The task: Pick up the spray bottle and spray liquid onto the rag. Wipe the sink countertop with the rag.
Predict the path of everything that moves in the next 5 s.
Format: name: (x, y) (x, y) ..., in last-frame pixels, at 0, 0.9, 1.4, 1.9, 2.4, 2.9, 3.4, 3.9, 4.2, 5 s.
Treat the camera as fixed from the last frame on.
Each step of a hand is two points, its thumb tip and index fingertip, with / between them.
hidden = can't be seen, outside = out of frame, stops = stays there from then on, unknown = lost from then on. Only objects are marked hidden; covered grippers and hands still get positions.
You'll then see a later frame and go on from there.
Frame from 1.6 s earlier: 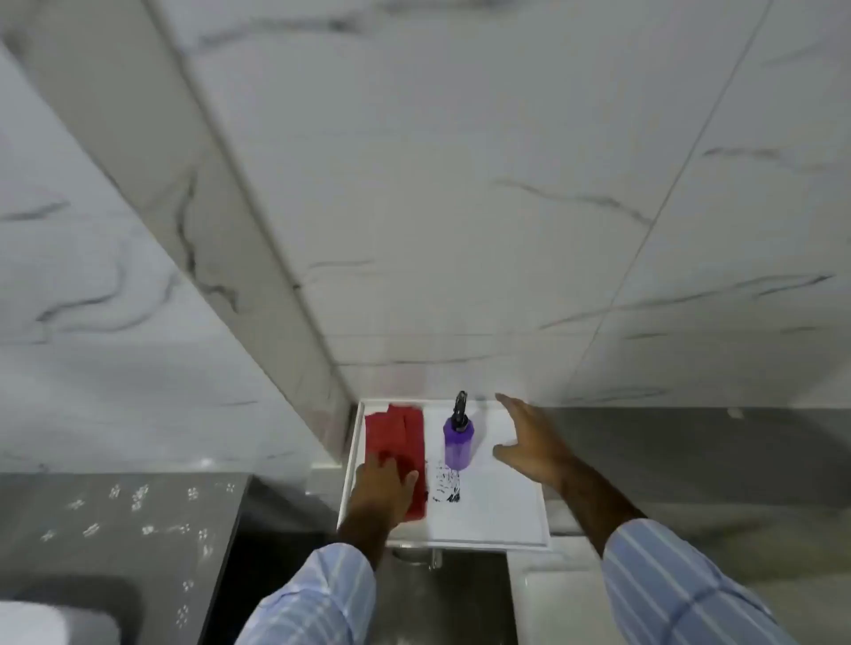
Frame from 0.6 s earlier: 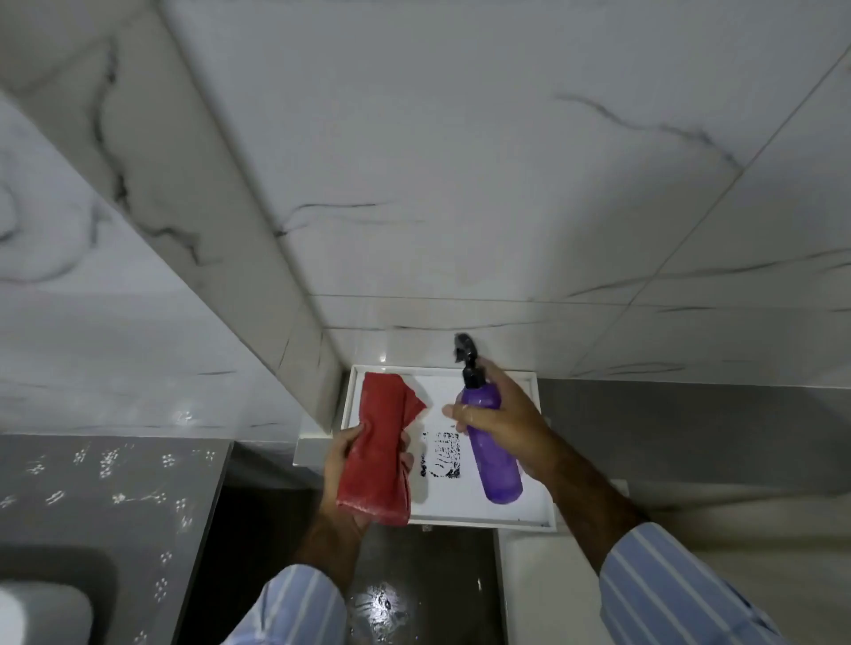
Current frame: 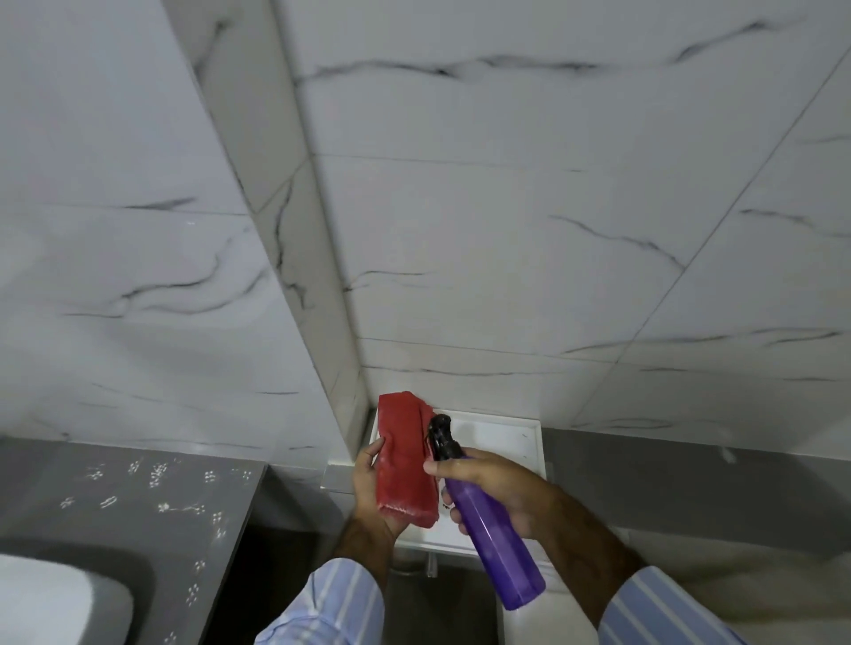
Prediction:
red rag: (406, 459) (396, 459) (389, 480) (386, 478) (340, 551) (136, 527) (27, 480) (83, 478) (68, 490) (79, 494)
purple spray bottle: (487, 521) (474, 500) (459, 452) (470, 457) stops
left hand: (396, 436)/(427, 442) (385, 438)/(416, 441) (382, 456)/(410, 454) (378, 455)/(409, 453) (320, 520)/(369, 513) (90, 568)/(133, 542) outside (34, 506)/(48, 497) outside outside
right hand: (426, 481)/(434, 481) (411, 465)/(422, 450) (430, 449)/(444, 434) (448, 471)/(481, 423) (381, 464)/(355, 517) (157, 468)/(157, 461) (59, 475)/(59, 460) (119, 491)/(112, 484) (79, 486)/(64, 468) (49, 518)/(37, 492)

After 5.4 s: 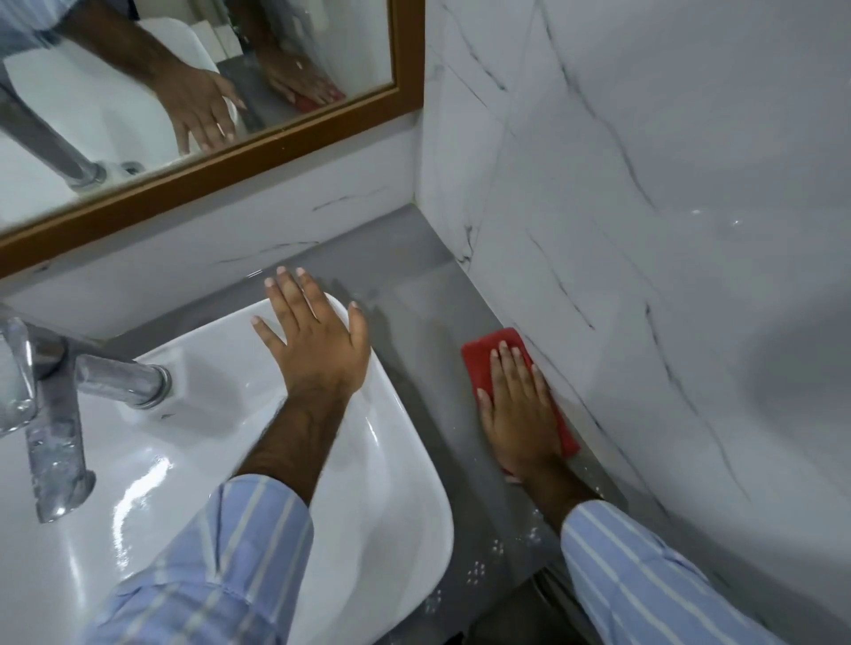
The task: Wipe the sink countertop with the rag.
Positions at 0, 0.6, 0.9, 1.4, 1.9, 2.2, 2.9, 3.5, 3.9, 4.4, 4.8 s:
red rag: (517, 400) (548, 453) (516, 433) (528, 441) (520, 502) (517, 511) (486, 560) (447, 584) (372, 644) outside outside
left hand: (347, 304)/(293, 274) (347, 309)/(294, 277) (376, 344)/(323, 301) (385, 360)/(334, 324) (424, 421)/(370, 379) (432, 571)/(385, 483) outside outside outside outside outside
right hand: (487, 393)/(503, 357) (515, 446)/(531, 405) (484, 434)/(494, 389) (494, 440)/(507, 396) (484, 512)/(490, 461) (482, 511)/(503, 466) (449, 567)/(483, 521) (421, 622)/(439, 561) outside/(367, 612) outside outside

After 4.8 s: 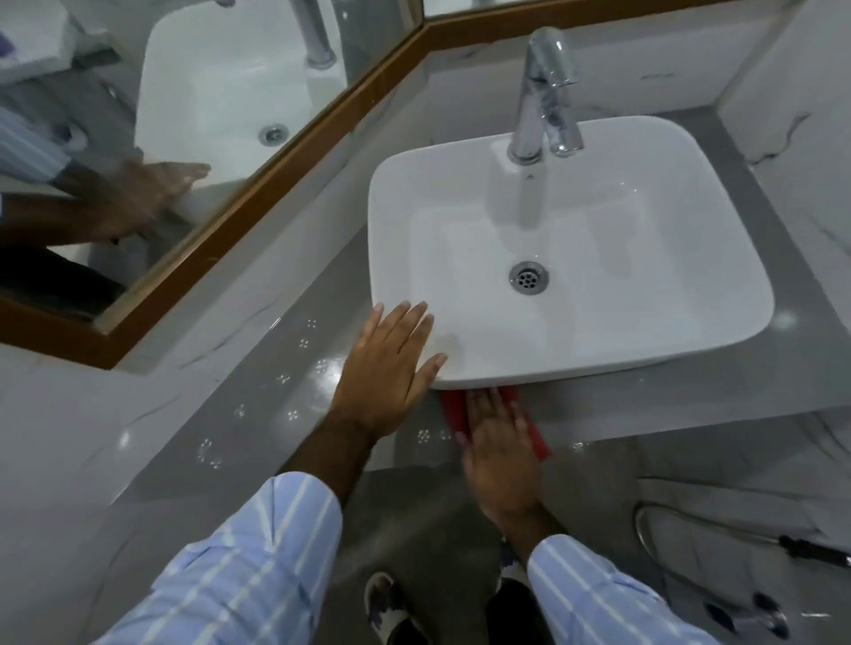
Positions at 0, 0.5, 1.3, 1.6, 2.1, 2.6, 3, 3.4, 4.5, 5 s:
red rag: (492, 422) (487, 421) (394, 415) (357, 321) (331, 358) (319, 390) (334, 314) (264, 415) (232, 459) (363, 434)
left hand: (441, 352)/(426, 322) (433, 375)/(416, 318) (45, 423)/outside (47, 417)/outside (52, 414)/outside (52, 412)/outside (50, 411)/outside (58, 408)/outside (45, 411)/outside (47, 410)/outside
right hand: (462, 434)/(475, 398) (454, 432)/(473, 394) (359, 421)/(378, 381) (325, 315)/(345, 282) (302, 365)/(298, 326) (290, 408)/(286, 371) (295, 304)/(325, 276) (243, 444)/(229, 413) (207, 496)/(191, 456) (332, 444)/(348, 401)

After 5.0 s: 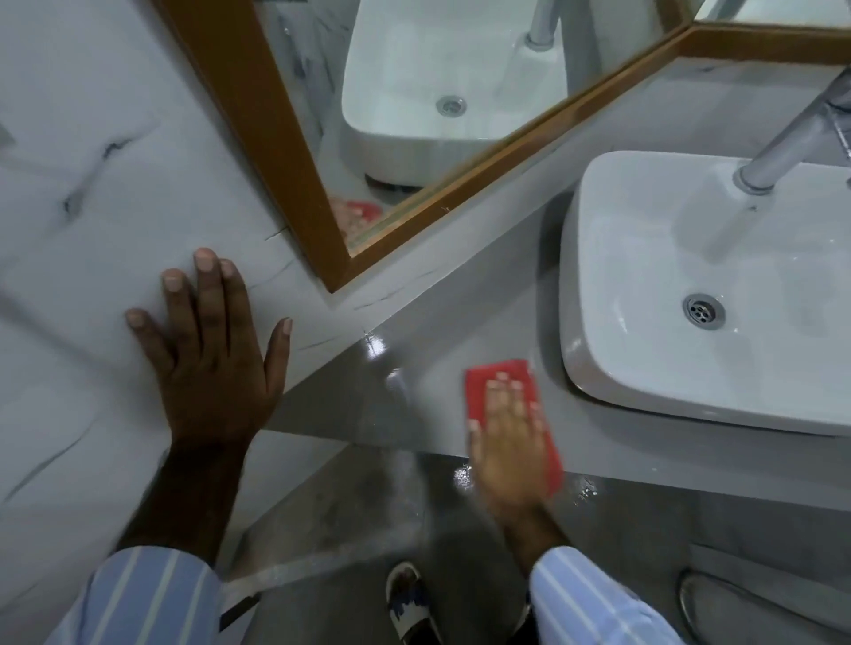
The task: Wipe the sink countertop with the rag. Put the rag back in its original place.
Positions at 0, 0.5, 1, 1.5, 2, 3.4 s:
red rag: (511, 424) (633, 465) (498, 433) (497, 437) (598, 505) outside
left hand: (270, 316)/(202, 264) (277, 332)/(216, 278) (290, 322)/(213, 265) (464, 405)/(446, 403) (542, 465)/(525, 449) outside
right hand: (476, 426)/(498, 387) (602, 466)/(622, 429) (460, 443)/(477, 400) (519, 485)/(526, 481) (639, 541)/(642, 535) outside

